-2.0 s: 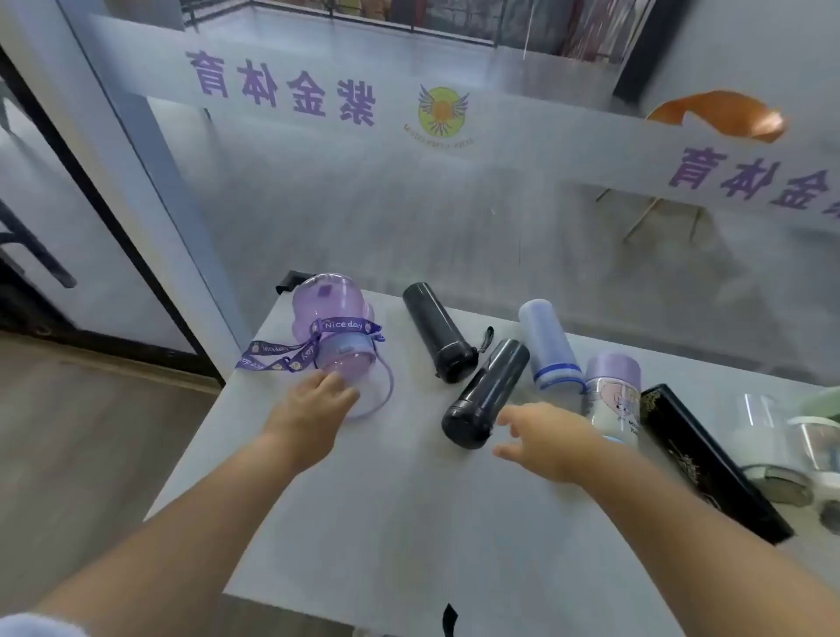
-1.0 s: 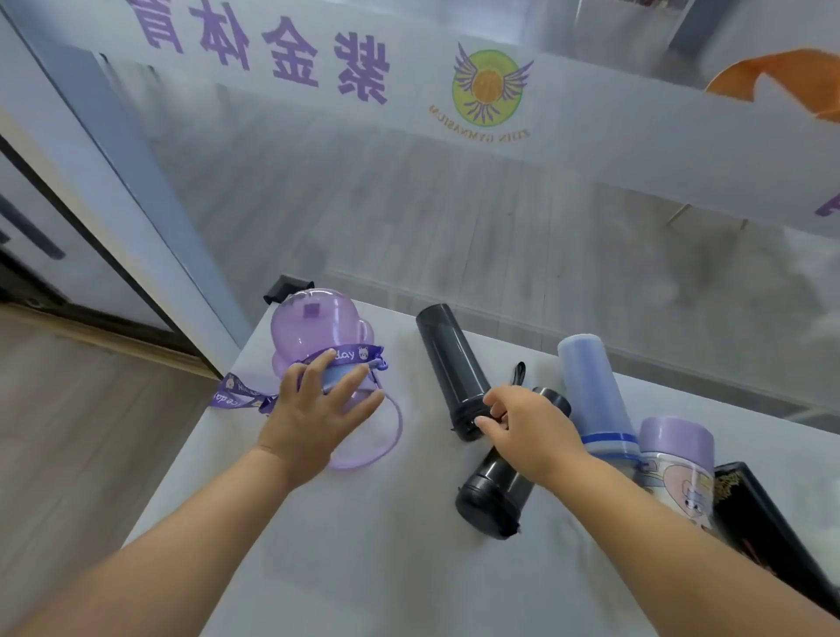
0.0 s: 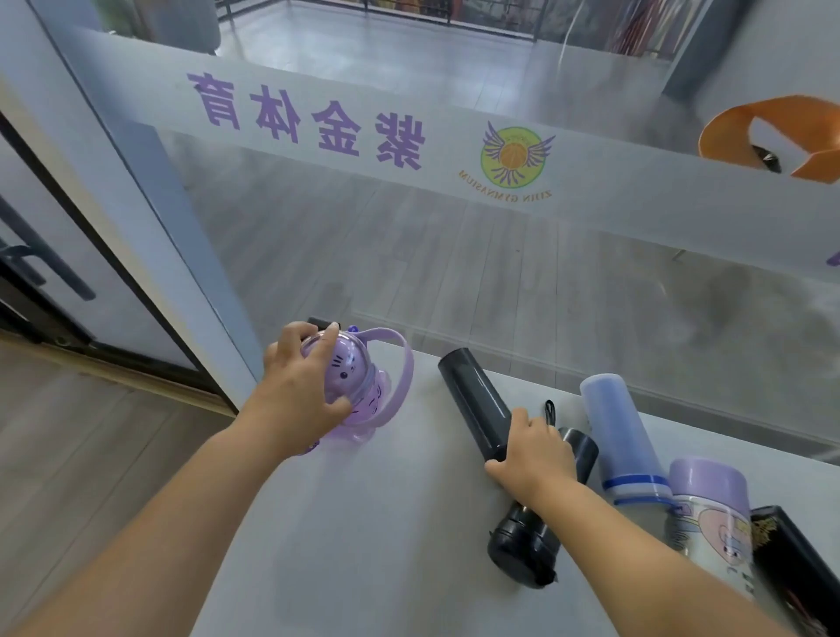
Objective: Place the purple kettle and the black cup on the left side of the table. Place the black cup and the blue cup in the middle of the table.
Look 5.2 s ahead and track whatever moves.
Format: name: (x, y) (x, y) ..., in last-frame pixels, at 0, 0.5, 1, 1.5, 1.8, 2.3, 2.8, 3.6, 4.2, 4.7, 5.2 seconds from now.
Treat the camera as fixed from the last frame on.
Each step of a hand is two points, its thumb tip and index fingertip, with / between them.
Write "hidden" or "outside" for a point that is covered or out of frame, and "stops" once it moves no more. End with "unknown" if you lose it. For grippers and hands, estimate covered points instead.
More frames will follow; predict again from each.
purple kettle with strap: (348, 384) (345, 375) (343, 378) (340, 377) (334, 373) stops
smoky black plastic cup: (480, 405) (472, 414) (471, 380) (458, 379) (458, 391) (465, 384) stops
smoky black plastic cup: (538, 515) (538, 515) (538, 515) (538, 515) (538, 515) (538, 515) (538, 515) (548, 500) (485, 501) (471, 509) (461, 515)
pale blue cup with blue stripes: (623, 440) (623, 440) (623, 440) (623, 440) (623, 440) (623, 440) (623, 440) (623, 440) (556, 427) (557, 441) (594, 462)
left hand: (342, 392)/(334, 323) (336, 378)/(329, 324) (333, 386)/(322, 339) (326, 392)/(314, 358) (323, 404)/(310, 383) (381, 454)/(370, 434) (536, 541)/(515, 490) (556, 560)/(502, 468) (505, 521)/(491, 447) (512, 512)/(499, 465) (490, 507)/(487, 469)
right hand: (489, 456)/(513, 423) (485, 470)/(510, 436) (474, 399)/(498, 344) (445, 367)/(456, 333) (437, 384)/(452, 334) (522, 411)/(534, 383) (671, 566)/(678, 547) (651, 499)/(668, 465) (548, 489)/(545, 446) (570, 507)/(584, 448) (605, 466)/(636, 415)

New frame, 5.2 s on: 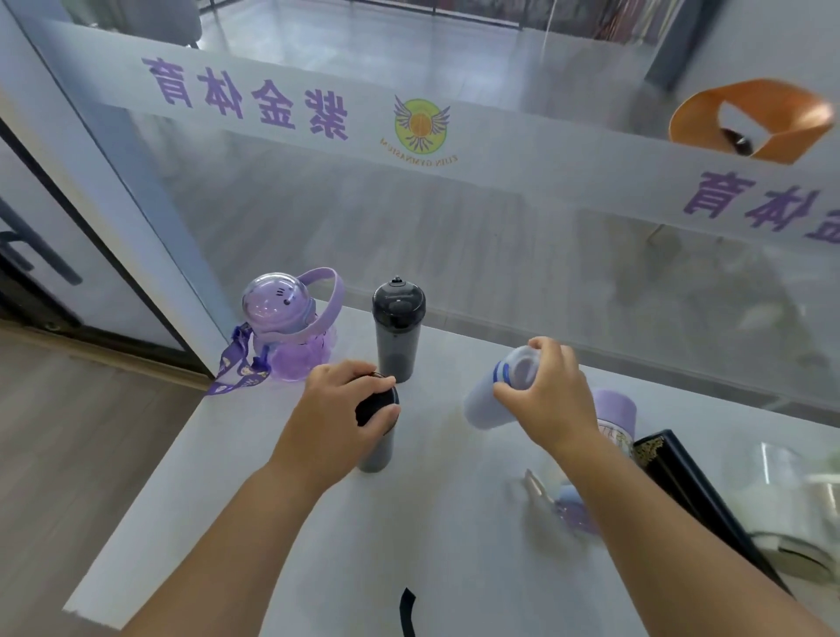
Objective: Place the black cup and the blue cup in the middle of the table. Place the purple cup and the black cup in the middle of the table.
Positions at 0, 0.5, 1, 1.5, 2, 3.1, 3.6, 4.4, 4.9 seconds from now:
purple cartoon bottle: (597, 460) (597, 460) (597, 460) (597, 460) (600, 461) (618, 480) (616, 479) (615, 483) (603, 472)
black thermos with gold pattern: (702, 503) (702, 503) (702, 503) (702, 503) (701, 518) (732, 474) (715, 465) (743, 477) (751, 468)
left hand: (394, 409)/(393, 382) (394, 407)/(393, 377) (437, 414)/(431, 393) (585, 512)/(573, 484) (635, 539)/(594, 469) (704, 470)/(636, 424) (708, 485)/(653, 413) (689, 503)/(665, 449) (716, 622)/(680, 566)
right hand: (499, 383)/(529, 344) (469, 384)/(498, 326) (525, 380)/(541, 347) (698, 512)/(699, 487) (751, 580)/(758, 542) (788, 518)/(811, 477) (747, 453)/(745, 397) (817, 458)/(826, 400) outside

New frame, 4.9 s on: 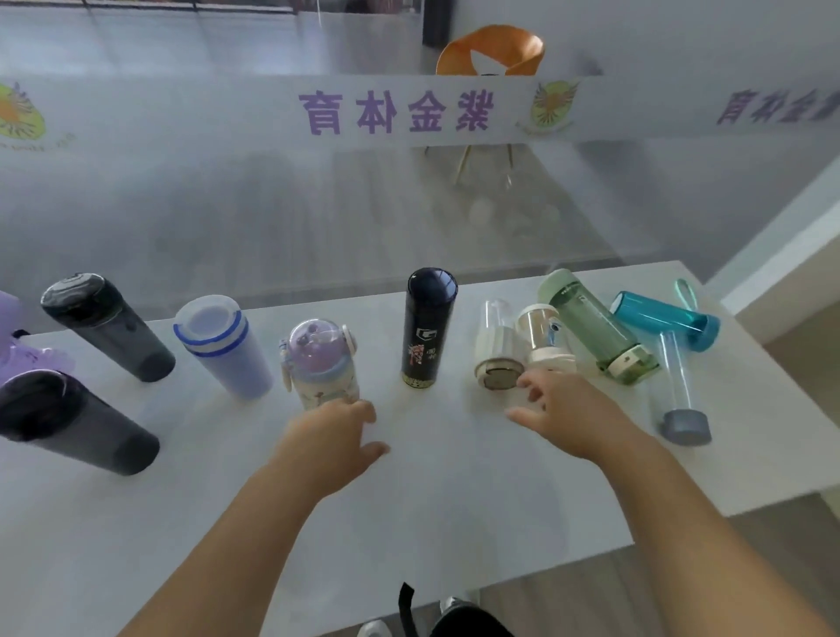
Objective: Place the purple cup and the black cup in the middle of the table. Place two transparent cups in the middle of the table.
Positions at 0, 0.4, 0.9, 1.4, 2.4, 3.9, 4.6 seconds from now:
transparent cup with olive lid: (497, 345) (497, 345) (504, 335) (501, 344) (491, 357) (479, 359) (471, 369)
transparent cup with white lid: (545, 339) (545, 339) (544, 342) (536, 347) (526, 341) (547, 344) (550, 338)
left hand: (392, 438)/(376, 412) (468, 425)/(454, 395) (529, 359)/(490, 353) (524, 366)/(484, 333) (523, 362)/(489, 314) (518, 356)/(493, 321) (602, 423)/(581, 406)
right hand: (507, 411)/(518, 383) (576, 396)/(591, 375) (553, 339)/(564, 334) (550, 346)/(557, 335) (532, 371)/(538, 341) (551, 329)/(536, 294) (708, 407)/(699, 390)

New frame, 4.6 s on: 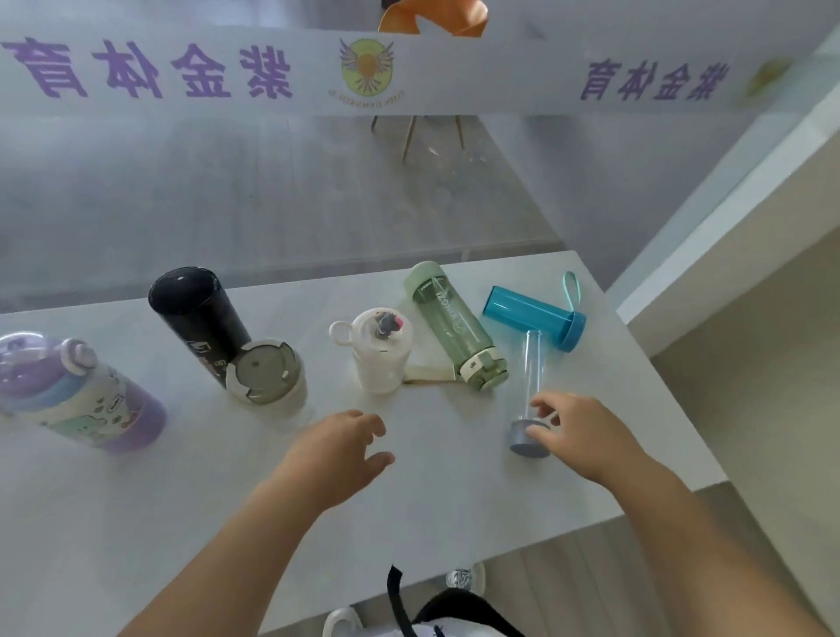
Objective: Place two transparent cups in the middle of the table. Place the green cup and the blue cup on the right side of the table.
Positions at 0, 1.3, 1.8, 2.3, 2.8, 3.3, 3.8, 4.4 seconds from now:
green bottle: (455, 326) (468, 314) (497, 277) (472, 272) (461, 278) stops
clear bottle with grey cap: (532, 397) (548, 393) (571, 333) stops
teal blue bottle with loop: (534, 317) (534, 317) (534, 317) (534, 317) (534, 317) (537, 311) (580, 317) (600, 293)
left hand: (395, 448)/(386, 426) (477, 372)/(500, 336) (526, 287)/(490, 245) (497, 265)/(459, 229) (487, 327)/(459, 313) (507, 369)/(482, 355) (514, 365)/(490, 351) (515, 355)/(489, 340)
right hand: (526, 425)/(526, 403) (570, 412)/(543, 377) (552, 355)/(559, 312) (549, 355)/(549, 312) (579, 356)/(574, 339) (565, 340)/(567, 304) (600, 336)/(604, 306) (590, 292)/(579, 253)

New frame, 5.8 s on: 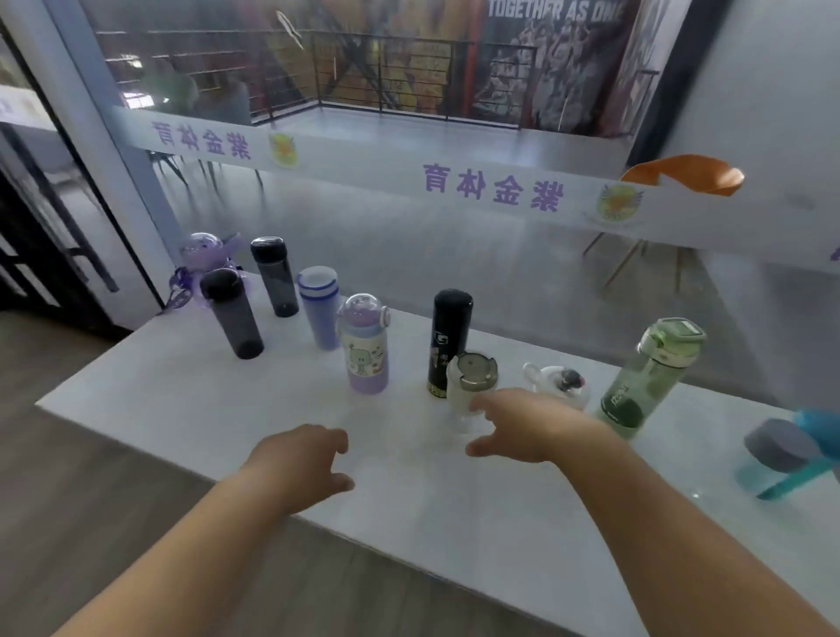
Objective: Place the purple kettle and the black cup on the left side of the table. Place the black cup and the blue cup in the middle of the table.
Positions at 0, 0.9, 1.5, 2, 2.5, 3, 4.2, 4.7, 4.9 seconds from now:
purple kettle with strap: (206, 260) (206, 260) (206, 260) (211, 260) (213, 261) (223, 252) stops
smoky black plastic cup: (274, 276) (274, 276) (274, 276) (273, 271) (276, 271) (277, 261) (273, 255) stops
left hand: (359, 476)/(349, 443) (179, 287)/(172, 279) (185, 244)/(178, 235) (208, 250)/(216, 229) (214, 250)/(228, 230) (212, 241)/(232, 219) (217, 214)/(223, 209) (231, 267)/(250, 255) (231, 280)/(249, 269)
right hand: (462, 445)/(466, 401) (274, 265)/(280, 244) (259, 239)/(271, 230) (246, 244)/(268, 234) (253, 246)/(267, 234) (257, 237)/(271, 227) (260, 216)/(274, 210) (291, 283)/(314, 258) (297, 290)/(315, 262)

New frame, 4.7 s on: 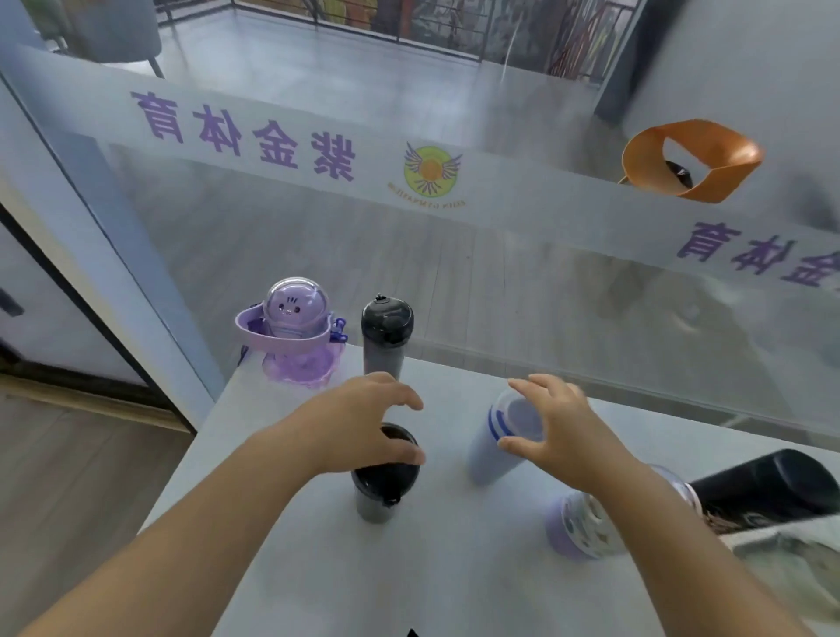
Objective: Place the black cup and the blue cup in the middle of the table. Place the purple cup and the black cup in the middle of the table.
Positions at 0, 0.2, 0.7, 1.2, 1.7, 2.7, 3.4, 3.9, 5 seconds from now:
smoky black plastic cup: (382, 475) (386, 477) (404, 461) (467, 364) (458, 374) (462, 366) (460, 355) stops
pale blue cup with blue stripes: (505, 433) (502, 435) (507, 434) (533, 388) (518, 381) (520, 378) (531, 375) stops
purple cartoon bottle: (597, 521) (597, 521) (597, 521) (597, 521) (597, 521) (597, 521) (597, 521) (597, 521) (592, 445)
black thermos with gold pattern: (761, 491) (761, 491) (761, 491) (761, 491) (761, 491) (761, 491) (761, 491) (736, 503) (704, 450)
left hand: (428, 450)/(430, 401) (431, 475)/(429, 425) (425, 480)/(433, 414) (484, 370)/(496, 326) (474, 364)/(498, 329) (485, 357)/(497, 311) (560, 423)/(554, 407) (732, 533)/(712, 462) (669, 445)/(661, 395)
right hand: (499, 438)/(508, 376) (506, 445)/(508, 381) (513, 437)/(513, 379) (546, 386)/(544, 334) (530, 377)/(527, 330) (523, 379)/(523, 328) (665, 452)/(662, 420) (792, 506)/(795, 473) (748, 443)/(736, 390)

